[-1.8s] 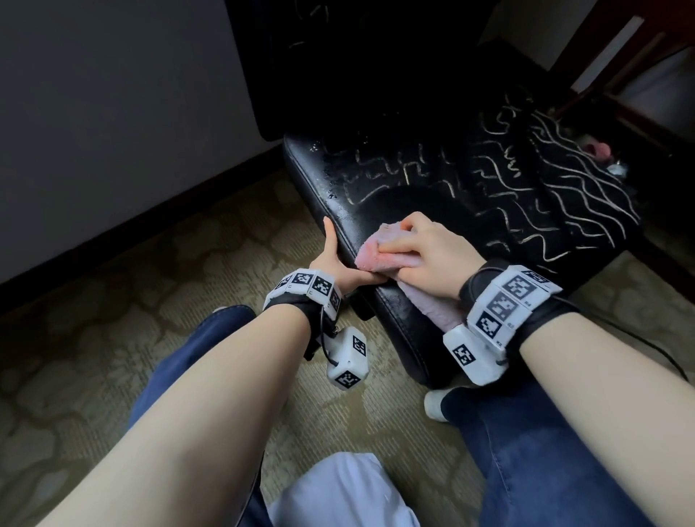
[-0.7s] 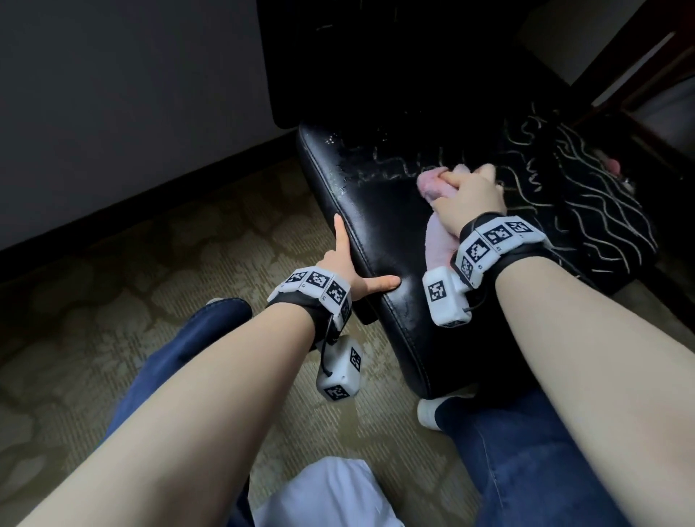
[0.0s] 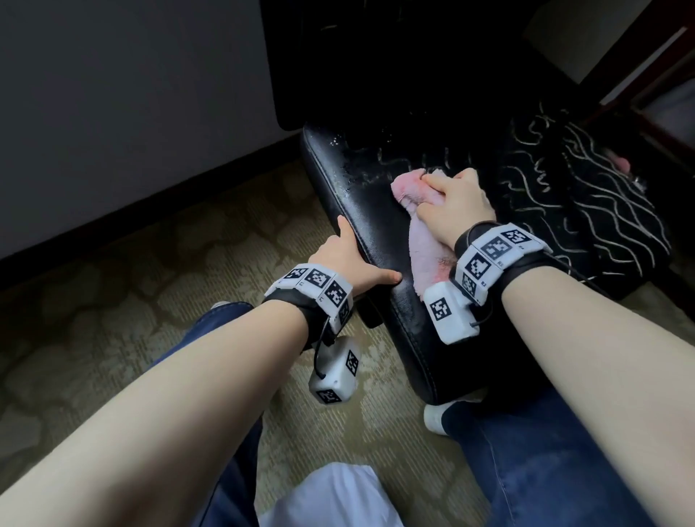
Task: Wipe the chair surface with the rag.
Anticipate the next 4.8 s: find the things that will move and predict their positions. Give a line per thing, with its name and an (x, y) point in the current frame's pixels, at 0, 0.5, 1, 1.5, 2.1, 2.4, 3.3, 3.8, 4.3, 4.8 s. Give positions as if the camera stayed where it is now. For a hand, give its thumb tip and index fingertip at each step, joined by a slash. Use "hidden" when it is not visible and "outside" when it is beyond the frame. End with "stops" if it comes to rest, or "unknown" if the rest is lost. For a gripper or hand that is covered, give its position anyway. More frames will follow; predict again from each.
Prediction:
pink rag: (424, 223) (435, 201) (425, 186) (387, 201) (409, 174) (349, 190) (330, 136) (343, 145) (405, 200) (351, 132)
black leather swivel chair: (478, 212) (471, 208) (470, 207) (473, 207) (466, 203) (470, 206) (459, 195) (468, 195) (464, 212) (460, 200)
left hand: (399, 273)/(337, 211) (379, 195)/(318, 175) (382, 215)/(313, 176) (380, 215)/(311, 175) (373, 217)/(312, 178) (358, 221)/(322, 193) (359, 217)/(313, 171) (363, 222)/(313, 175) (366, 210)/(319, 151) (359, 185)/(310, 138)
right hand: (427, 203)/(419, 186) (442, 178)/(441, 158) (421, 176)/(423, 150) (382, 196)/(364, 171) (405, 158)/(405, 138) (347, 186)/(331, 162) (332, 124)/(316, 103) (339, 136)/(329, 114) (398, 190)/(389, 172) (347, 130)/(346, 98)

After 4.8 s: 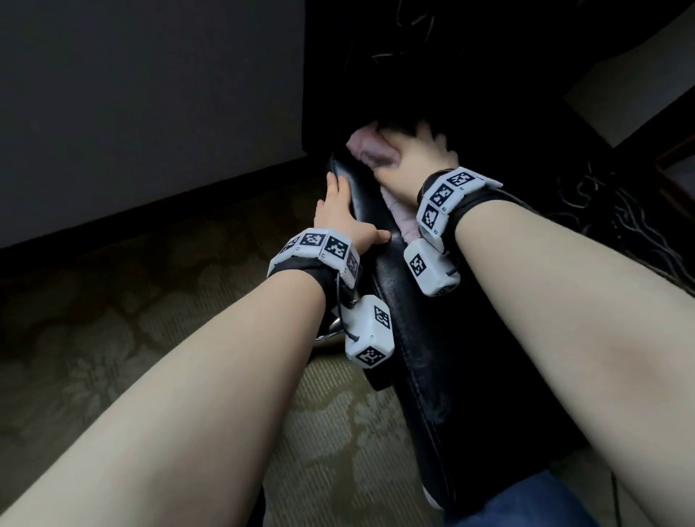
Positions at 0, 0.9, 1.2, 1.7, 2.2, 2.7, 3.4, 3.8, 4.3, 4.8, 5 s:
pink rag: (383, 172) (450, 266) (434, 211) (455, 265) (541, 418) (545, 435) (508, 371) (524, 401) (559, 434) (561, 452) (511, 455)
black leather swivel chair: (505, 266) (510, 274) (509, 279) (518, 281) (550, 308) (557, 311) (532, 302) (531, 297) (541, 303) stops
left hand: (388, 234)/(336, 173) (385, 238)/(338, 183) (384, 236)/(339, 182) (387, 235)/(359, 193) (472, 371)/(434, 307) (480, 413)/(450, 306) (423, 306)/(411, 263) (425, 315)/(412, 257) (456, 405)/(455, 313) (437, 384)/(447, 302) (426, 381)/(443, 298)
right hand: (381, 170)/(382, 133) (456, 246)/(454, 216) (438, 194)/(442, 173) (457, 251)/(453, 223) (546, 413)/(522, 367) (539, 424)/(519, 373) (526, 366)/(511, 322) (531, 395)/(527, 345) (571, 422)/(570, 376) (562, 450)/(565, 404) (507, 468)/(507, 418)

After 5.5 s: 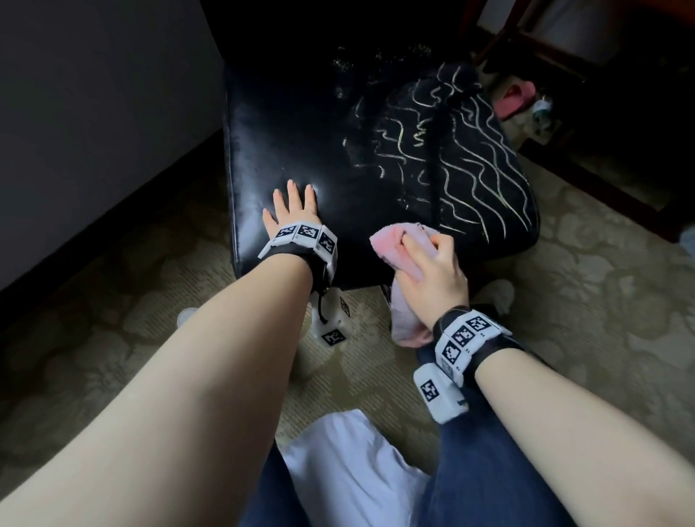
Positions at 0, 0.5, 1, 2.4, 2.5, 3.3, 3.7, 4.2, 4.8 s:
pink rag: (404, 272) (423, 228) (365, 211) (407, 181) (406, 178) (391, 156) (343, 160) (386, 134) (377, 132)
black leather swivel chair: (369, 158) (368, 158) (368, 155) (360, 150) (361, 150) (361, 151) (362, 147) (356, 141) (361, 146)
left hand: (312, 232)/(308, 186) (311, 223)/(306, 183) (308, 251)/(302, 183) (327, 172)/(292, 131) (335, 183)/(283, 132) (341, 195)/(286, 142) (336, 187)/(296, 166) (332, 167)/(294, 155) (319, 155)/(293, 117)
right hand: (404, 264)/(400, 234) (427, 218)/(426, 195) (361, 194)/(352, 183) (413, 142)/(416, 165) (409, 142)/(414, 159) (396, 124)/(399, 135) (332, 142)/(327, 144) (391, 95)/(396, 117) (372, 104)/(367, 105)

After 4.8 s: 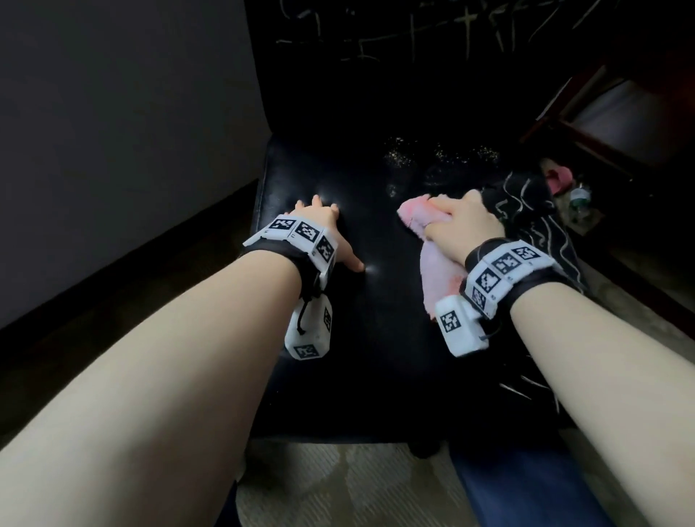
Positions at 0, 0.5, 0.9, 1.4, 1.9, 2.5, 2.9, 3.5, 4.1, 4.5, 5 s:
pink rag: (433, 248) (374, 210) (464, 240) (391, 239) (444, 204) (399, 192) (437, 195) (423, 227) (463, 390) (519, 413) (480, 432)
black leather swivel chair: (413, 261) (414, 260) (415, 260) (415, 258) (410, 261) (410, 265) (405, 266) (406, 265) (421, 284) stops
left hand: (363, 268)/(335, 215) (366, 273)/(337, 243) (365, 266)/(331, 220) (368, 270)/(337, 235) (391, 232)/(344, 167) (388, 233)/(343, 175) (382, 230)/(346, 173) (377, 231)/(345, 181) (421, 370)/(399, 310) (427, 380)/(415, 312) (417, 362)/(409, 307)
right hand: (432, 218)/(424, 214) (375, 198)/(362, 184) (474, 217)/(468, 210) (385, 229)/(373, 210) (459, 188)/(464, 167) (405, 175)/(391, 158) (452, 171)/(461, 172) (434, 199)/(426, 192) (472, 373)/(445, 331) (527, 402)/(518, 352) (484, 436)/(473, 386)

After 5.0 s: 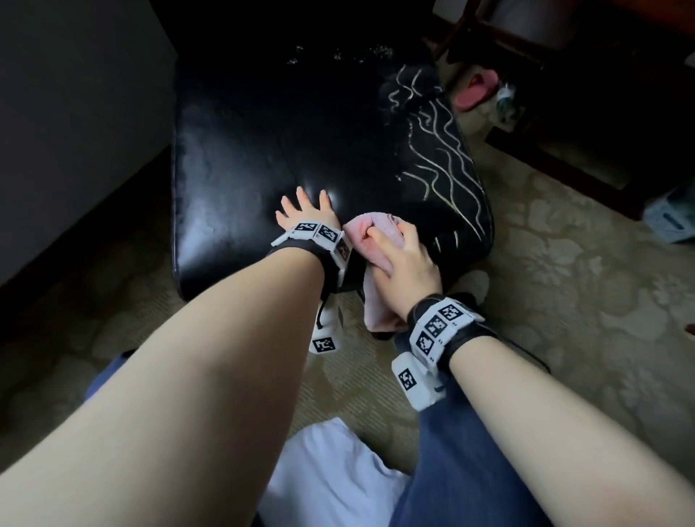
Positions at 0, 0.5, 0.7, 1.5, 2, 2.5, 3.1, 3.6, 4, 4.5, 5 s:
pink rag: (376, 263) (426, 257) (384, 260) (384, 267) (461, 263) (407, 263) (420, 246) (457, 238) (384, 228) (431, 222) (385, 210)
left hand: (330, 230)/(318, 190) (331, 235)/(320, 190) (335, 257)/(321, 192) (320, 257)/(313, 188) (318, 255)/(313, 192) (313, 226)/(305, 188) (376, 250)/(335, 185) (384, 255)/(338, 185) (367, 251)/(334, 182) (366, 253)/(332, 187) (370, 254)/(332, 204)
right hand: (378, 264)/(367, 231) (431, 264)/(446, 225) (382, 278)/(386, 239) (385, 291)/(381, 254) (480, 269)/(481, 229) (415, 269)/(406, 235) (426, 236)/(428, 210) (479, 223)/(484, 193) (390, 218)/(377, 192) (446, 211)/(451, 182) (392, 189)/(380, 173)

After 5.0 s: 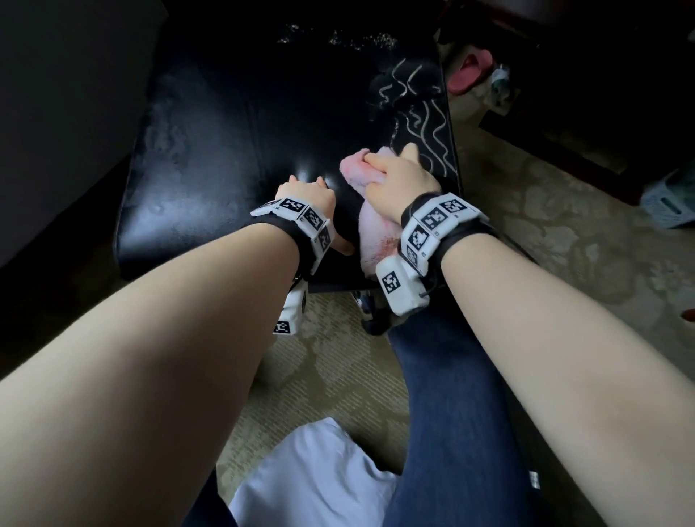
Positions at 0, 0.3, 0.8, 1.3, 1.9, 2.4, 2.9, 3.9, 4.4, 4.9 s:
pink rag: (371, 204) (445, 204) (345, 187) (440, 181) (386, 181) (432, 173) (371, 162) (380, 148) (421, 121) (392, 144)
left hand: (357, 252)/(316, 199) (356, 252)/(315, 191) (331, 216)/(320, 200) (363, 258)/(328, 212) (331, 175)/(318, 172) (370, 190)/(317, 127) (361, 186)/(317, 128) (369, 185)/(323, 157) (365, 180)/(332, 158) (367, 177)/(335, 159)
right hand: (378, 182)/(366, 165) (471, 176)/(465, 167) (342, 157)/(342, 165) (463, 138)/(457, 147) (391, 154)/(378, 141) (456, 143)/(450, 128) (370, 129)/(366, 137) (382, 115)/(367, 107) (447, 78)/(440, 96) (394, 108)/(381, 112)

